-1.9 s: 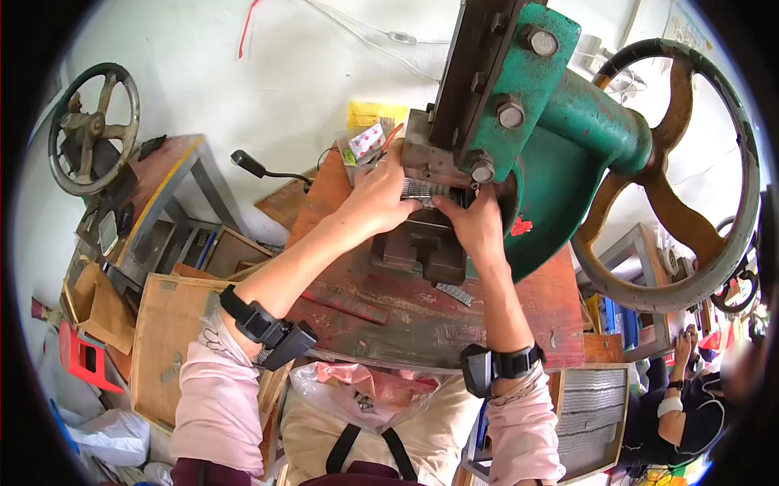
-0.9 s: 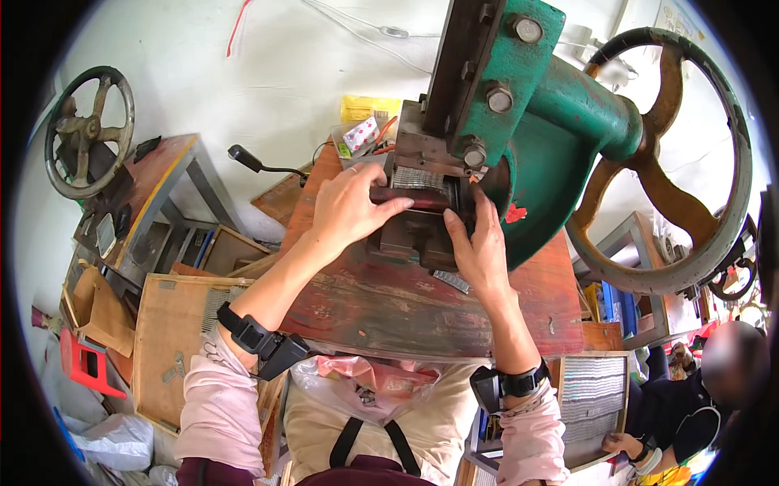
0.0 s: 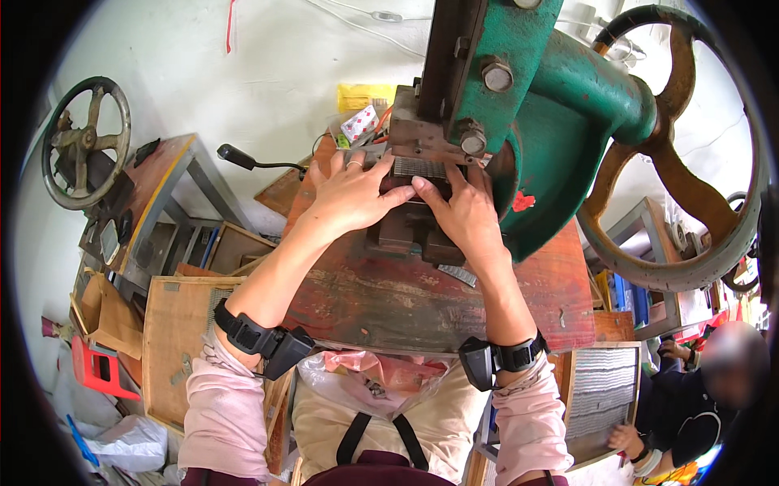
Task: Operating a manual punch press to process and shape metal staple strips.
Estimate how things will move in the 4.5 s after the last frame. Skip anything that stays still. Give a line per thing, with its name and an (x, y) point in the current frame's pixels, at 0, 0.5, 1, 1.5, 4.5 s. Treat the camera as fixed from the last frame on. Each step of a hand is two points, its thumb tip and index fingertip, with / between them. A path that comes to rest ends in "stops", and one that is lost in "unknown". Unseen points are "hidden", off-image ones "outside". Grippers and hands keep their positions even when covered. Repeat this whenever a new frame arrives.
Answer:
red flat bar: (399, 183) (403, 185) (389, 188) (390, 189) (352, 302)
bundle of curved metal strips: (419, 168) (419, 168) (419, 168) (419, 168) (455, 342)
left hand: (411, 192)/(381, 158) (413, 192)/(376, 153) (413, 188)/(333, 182) (417, 196)/(341, 180) (444, 345)/(446, 319)
right hand: (416, 185)/(450, 161) (433, 194)/(458, 165) unknown

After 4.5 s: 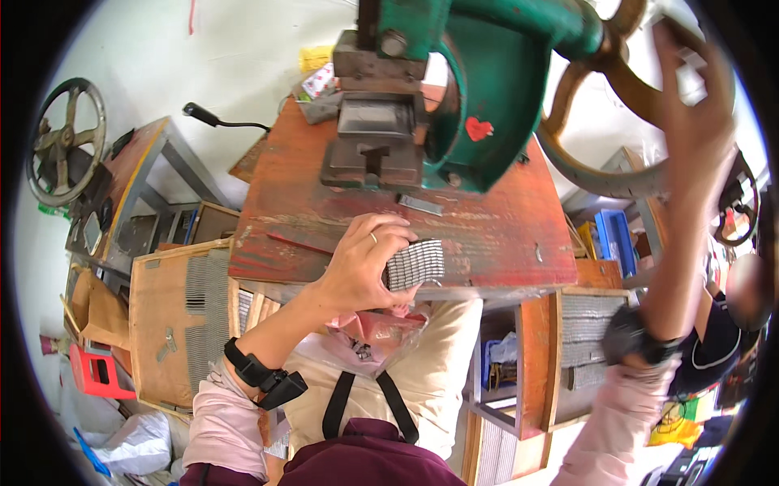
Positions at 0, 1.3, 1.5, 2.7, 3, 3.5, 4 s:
large handwheel with brown spokes: (627, 67) (635, 94) stops
bundle of curved metal strips: (414, 264) (417, 246) (414, 246) (391, 273) (360, 328) (248, 324) (197, 318)
few loose curved metal strips: hidden (424, 274) (423, 275) (463, 245) (467, 243) (480, 240) (499, 238)
left hand: (410, 279)/(407, 247) (406, 268)/(413, 211) (407, 268)/(411, 212) (370, 250)/(410, 254) (350, 306)/(381, 301) (343, 338)/(350, 335) (203, 341)/(211, 325)
right hand: (673, 54)/(683, 44) (437, 270)/(441, 259) (438, 271)/(442, 261) (477, 243)/(481, 234) (480, 240)/(484, 232) (495, 234)/(496, 226) (506, 234)/(510, 228)

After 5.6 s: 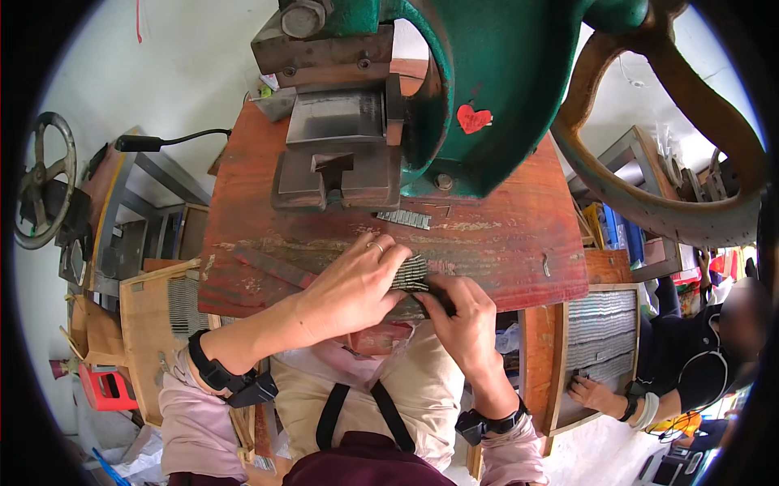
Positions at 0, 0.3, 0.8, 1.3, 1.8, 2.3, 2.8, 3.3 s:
red flat bar: (278, 269) (278, 269) (278, 269) (278, 269) (278, 269) (278, 269) (279, 162) (320, 120)
bundle of curved metal strips: (409, 272) (412, 280) (405, 280) (395, 281) (336, 138) (344, 107) (340, 103) (338, 96)
left hand: (400, 297)/(407, 254) (401, 299)/(406, 263) (403, 302)/(410, 262) (375, 302)/(384, 250) (316, 159)/(245, 92) (284, 151)/(264, 112) (270, 193)/(270, 163) (323, 128)/(301, 99)
right hand: (428, 294)/(433, 277) (497, 256)/(459, 240) (491, 254)/(448, 236) (413, 303)/(414, 244) (362, 166)/(424, 87) (369, 110)/(414, 66) (373, 100)/(414, 64) (360, 114)/(406, 76)

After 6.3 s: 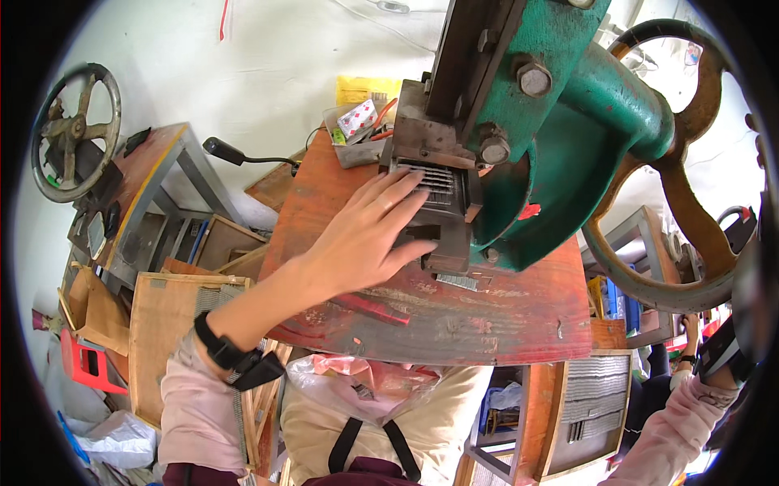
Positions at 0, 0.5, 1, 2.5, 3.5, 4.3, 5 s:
large handwheel with brown spokes: hidden hidden (681, 170) (675, 204) stops
bundle of curved metal strips: (431, 185) (433, 187) (341, 331) (215, 333) (215, 317) hidden hidden
bundle of curved metal strips: hidden hidden hidden hidden (215, 347) (459, 330) (449, 326)
left hand: (421, 251)/(422, 195) (440, 209)/(428, 174) (320, 286)/(360, 298) (214, 347)/(213, 318) (218, 365)/(209, 345) (430, 346)/(436, 315) (439, 346)/(456, 311)

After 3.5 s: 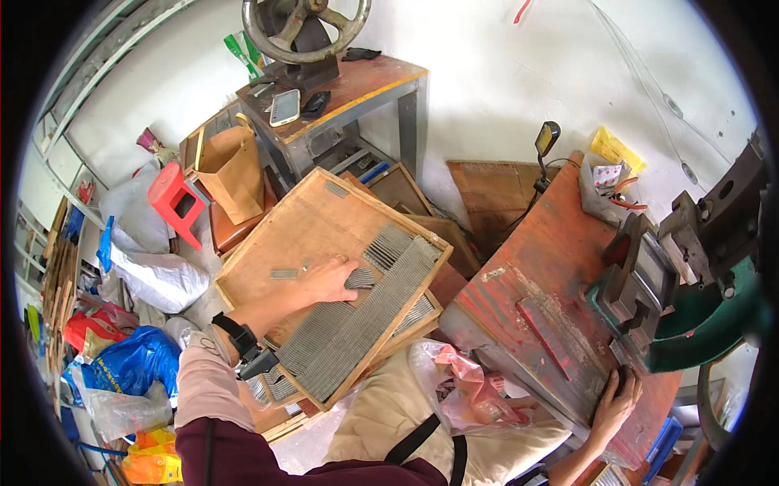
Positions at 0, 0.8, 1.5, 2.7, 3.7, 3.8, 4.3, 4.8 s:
bundle of curved metal strips: (359, 279) (604, 394) (598, 387) (600, 379) stops
thin curved metal strip: hidden hidden hidden (586, 391) (583, 399) (575, 407) (561, 418) (572, 422)
left hand: (352, 297)/(353, 274) (574, 394)/(595, 372) (574, 397)/(602, 378) (574, 392)/(613, 366) (584, 411)/(584, 390) (574, 417)/(580, 393) (562, 428)/(571, 404) (562, 424)/(576, 414)
right hand: (618, 375)/(628, 368) (580, 408)/(626, 370) (632, 407)/(626, 375) (595, 402)/(603, 392) (595, 412)/(598, 405) (586, 418)/(590, 412) (573, 427)/(580, 423) (580, 429)/(570, 429)

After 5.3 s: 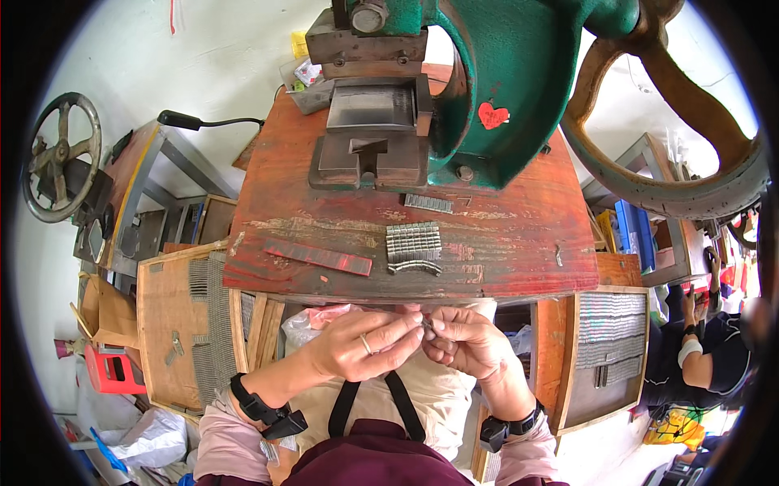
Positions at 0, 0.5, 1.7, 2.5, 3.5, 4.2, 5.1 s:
thin curved metal strip: (425, 323) (394, 312) (382, 318) (372, 320) (426, 271) (428, 269) (426, 296)
left hand: (403, 337)/(415, 330) (402, 317)/(405, 305) (393, 330)/(396, 311) (393, 327)/(385, 302) (411, 280)/(415, 263) (410, 277)/(419, 256) (426, 307)/(424, 257)
right hand: (444, 317)/(436, 329) (416, 328)/(415, 328) (427, 304)/(431, 309) (394, 318)/(404, 311) (460, 260)/(457, 252) (439, 259)/(447, 245) (439, 293)/(441, 285)

